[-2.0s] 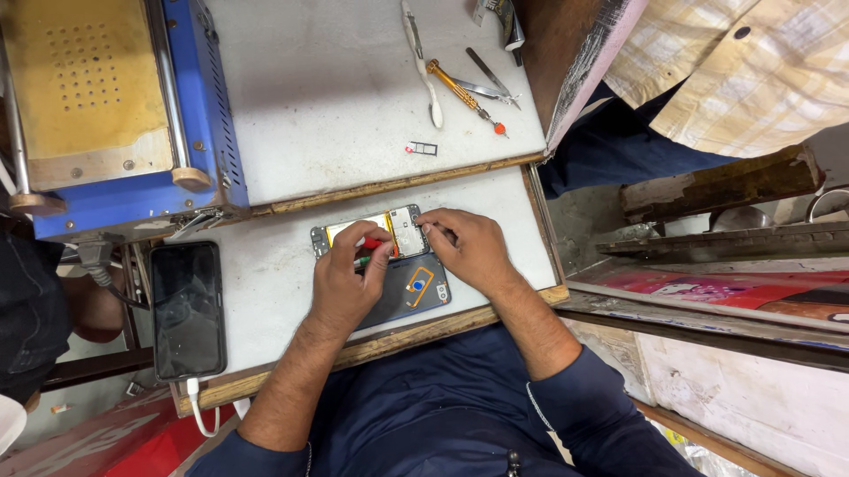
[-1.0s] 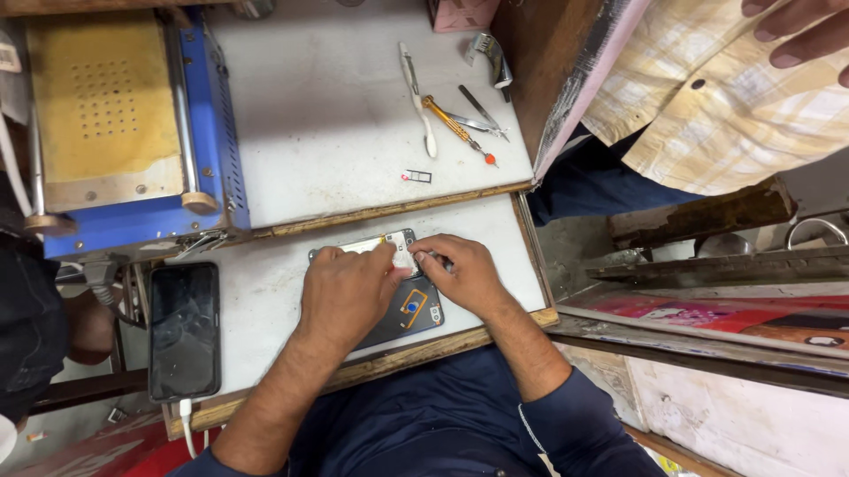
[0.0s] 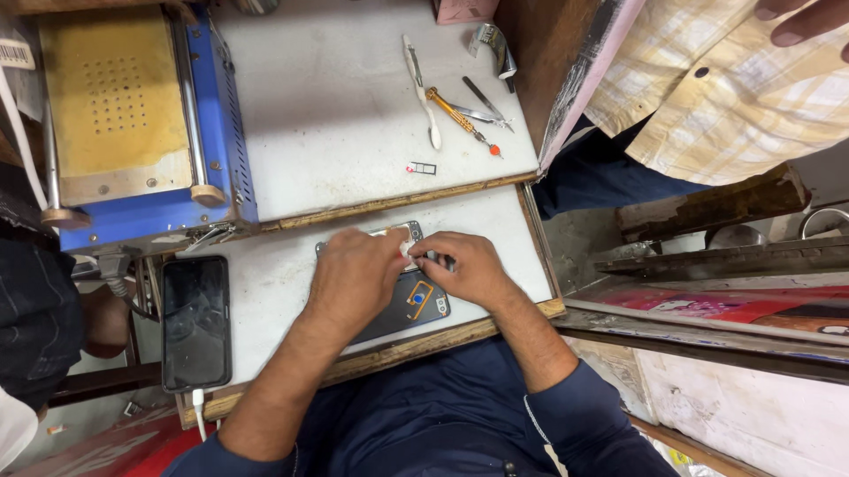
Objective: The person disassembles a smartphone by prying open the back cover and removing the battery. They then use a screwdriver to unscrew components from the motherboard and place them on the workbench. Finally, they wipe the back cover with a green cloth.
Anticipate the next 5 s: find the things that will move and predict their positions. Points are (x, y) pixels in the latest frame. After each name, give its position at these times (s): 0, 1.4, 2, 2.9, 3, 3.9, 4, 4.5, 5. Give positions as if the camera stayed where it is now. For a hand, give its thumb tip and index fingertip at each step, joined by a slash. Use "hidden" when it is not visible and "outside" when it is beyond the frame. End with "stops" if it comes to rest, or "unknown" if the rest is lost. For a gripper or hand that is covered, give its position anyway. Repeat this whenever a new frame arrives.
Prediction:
red precision screwdriver: hidden (372, 224) (380, 224) (392, 222) (391, 222) (381, 221) (384, 231) (385, 254) (374, 245)
opened smartphone with exposed battery: (385, 233) (392, 250) (399, 248) (396, 248) (393, 250) (394, 250) (389, 250) (380, 252) (380, 252)
left hand: (408, 262)/(405, 239) (381, 221)/(361, 199) (399, 220)/(394, 194) (397, 215)/(399, 187) (398, 217)/(394, 194) (397, 223)/(384, 198) (401, 233)/(385, 208) (394, 252)/(374, 227) (385, 244)/(369, 221)
right hand: (421, 264)/(414, 251) (414, 271)/(418, 269) (416, 265)/(418, 263) (420, 253)/(423, 254) (420, 254)/(424, 254) (418, 255)/(416, 240) (418, 257)/(416, 241) (412, 275)/(413, 263) (414, 280)/(420, 277)

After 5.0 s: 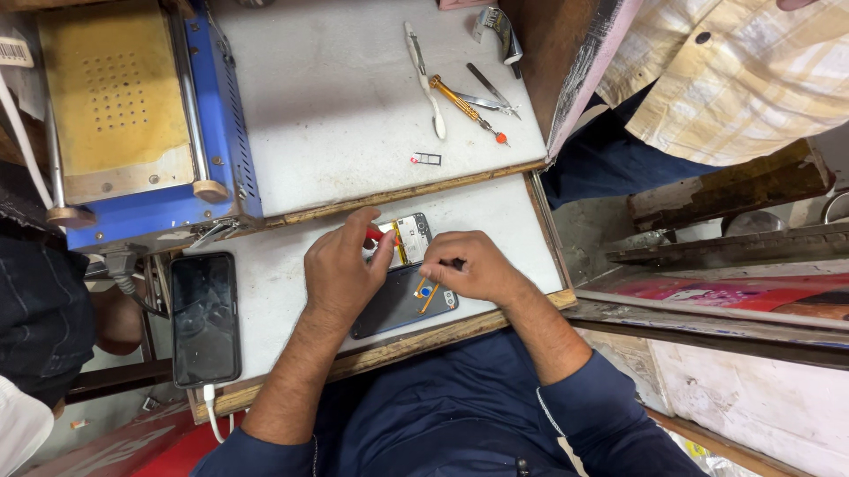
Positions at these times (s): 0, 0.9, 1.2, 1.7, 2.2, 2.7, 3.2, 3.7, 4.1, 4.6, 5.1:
red precision screwdriver: (381, 237) (398, 227) (400, 233) (399, 227) (397, 225) (398, 232) (383, 237) (407, 231) (413, 231) hidden hidden
left hand: (391, 236)/(374, 213) (405, 238)/(404, 210) (406, 235)/(404, 206) (409, 232)/(401, 212) (406, 231)/(402, 206) (410, 235)/(403, 209) (399, 234)/(381, 211) (423, 233)/(408, 207) (425, 237)/(422, 208) (435, 235)/(434, 212) (434, 235)/(430, 216)
right hand: (422, 272)/(427, 269) (434, 241)/(434, 242) (438, 244)/(422, 229) (434, 245)/(420, 226) (429, 247)/(418, 229) (428, 250)/(419, 229) (419, 283)/(426, 271) (457, 220)/(450, 228) (458, 219)/(451, 228) (473, 209)/(459, 219) (468, 210)/(457, 217)

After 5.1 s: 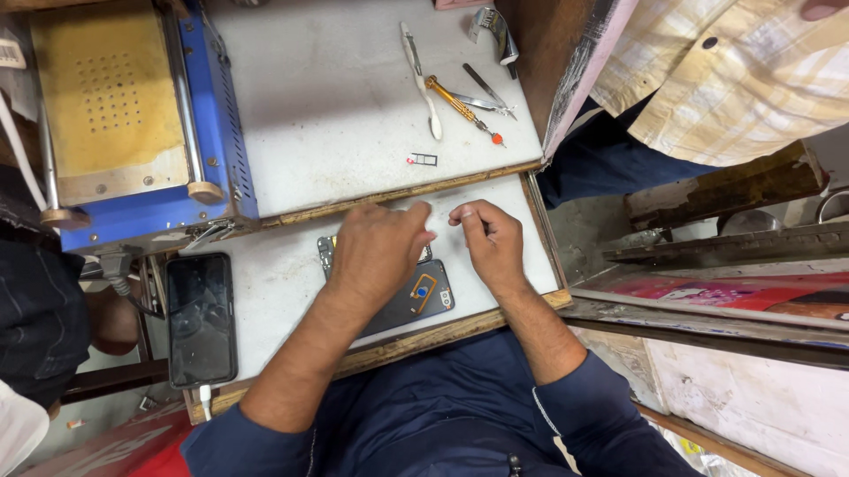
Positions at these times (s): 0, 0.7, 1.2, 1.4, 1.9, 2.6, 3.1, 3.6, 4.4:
red precision screwdriver: hidden (417, 232) (393, 247) (381, 247) (394, 226) (412, 216) hidden hidden (378, 218)
opened smartphone with exposed battery: (329, 253) (330, 250) (376, 244) (376, 244) (405, 243) (413, 247) (414, 246) (414, 248) (393, 244)
left hand: (430, 235)/(426, 217) (428, 238)/(420, 205) (408, 249)/(387, 222) (394, 248)/(373, 223) (405, 228)/(389, 203) (421, 222)/(415, 198) (415, 224)/(415, 201) (419, 222)/(416, 202) (392, 217)/(375, 196)
right hand: (464, 210)/(453, 217) (445, 236)/(434, 227) (426, 268)/(424, 258) (430, 279)/(423, 267) (445, 232)/(429, 221) (442, 231)/(430, 215) (441, 234)/(429, 211) (435, 238)/(426, 215) (419, 276)/(424, 265)

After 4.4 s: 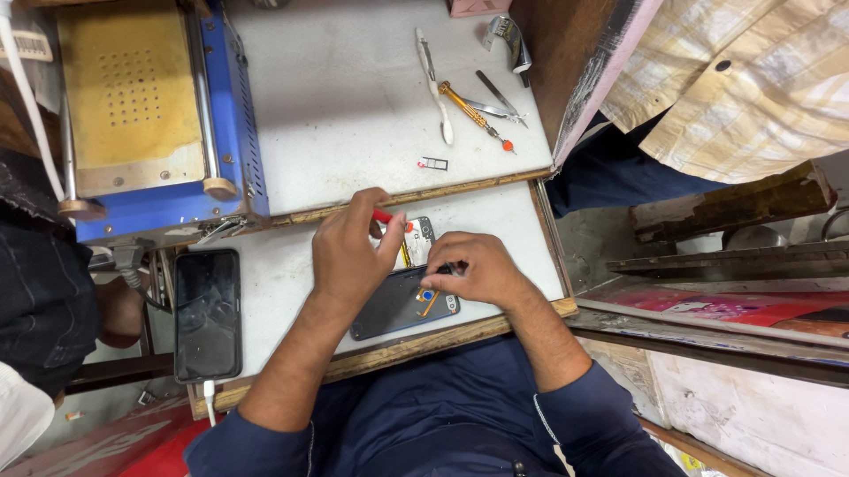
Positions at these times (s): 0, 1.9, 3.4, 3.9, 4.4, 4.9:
red precision screwdriver: (389, 220) hidden (393, 223) (329, 247) (333, 242) (344, 245)
opened smartphone with exposed battery: (402, 246) (402, 246) (408, 250) (379, 251) stops
left hand: (402, 220)/(387, 198) (434, 206)/(438, 179) (405, 219)/(384, 198) (335, 241)/(308, 223) (336, 237)/(315, 220) (344, 237)/(327, 221)

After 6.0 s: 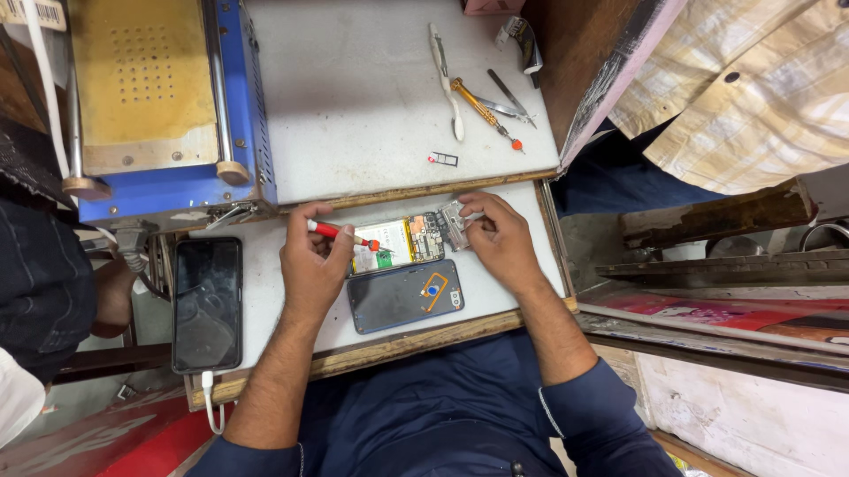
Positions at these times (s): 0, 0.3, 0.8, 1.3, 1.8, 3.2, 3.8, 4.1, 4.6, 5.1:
red precision screwdriver: (345, 236) (338, 224) (336, 158) stops
opened smartphone with exposed battery: (389, 245) (389, 245) (389, 245) (389, 245) (387, 244) (348, 267) (392, 278) (392, 279) (392, 271) (418, 274)
dark blue phone back cover: (405, 295) (405, 295) (405, 295) (405, 295) (405, 295) (447, 236) (459, 226) stops
silver motherboard cover plate: (455, 225) (453, 225) (458, 218) (438, 267) (432, 279) (479, 245) (484, 231) stops
left hand: (347, 229)/(330, 211) (337, 225)/(321, 213) (339, 176)/(286, 133) (354, 211)/(330, 170) (333, 284)/(353, 238) (363, 321)/(333, 270) (359, 316)/(372, 265) (363, 319)/(373, 270) (414, 300)/(419, 289) (419, 292)/(422, 287)
right hand: (472, 226)/(464, 215) (466, 227)/(463, 203) (475, 220)/(468, 203) (449, 262)/(438, 246) (445, 296)/(437, 259) (463, 276)/(481, 221) (449, 277)/(448, 261) stops

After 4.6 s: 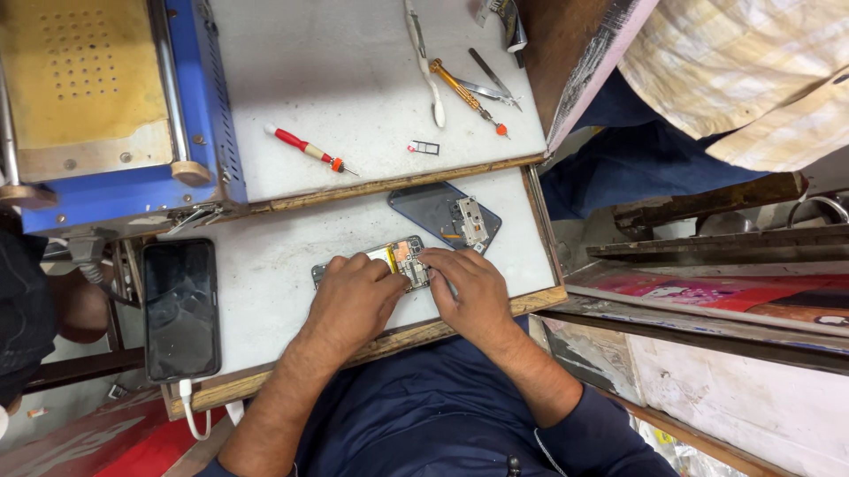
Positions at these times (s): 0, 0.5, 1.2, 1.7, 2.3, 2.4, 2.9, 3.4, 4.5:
opened smartphone with exposed battery: (375, 266) (403, 268) (392, 270) (395, 270) (397, 269) (397, 269) (404, 269) (406, 270) (381, 272)
left hand: (399, 295)/(403, 284) (403, 287)/(407, 282) (389, 284)/(396, 272) (394, 284)/(398, 275) (395, 282)/(402, 273) (395, 282)/(401, 274) (402, 285)/(407, 278) (399, 281)/(404, 275) (373, 304)/(391, 278)
right hand: (435, 272)/(425, 256) (438, 270)/(426, 251) (436, 274)/(427, 252) (435, 274)/(427, 253) (435, 275)/(426, 254) (435, 274)/(425, 254) (435, 274)/(425, 255) (435, 274)/(425, 255) (416, 311)/(404, 280)

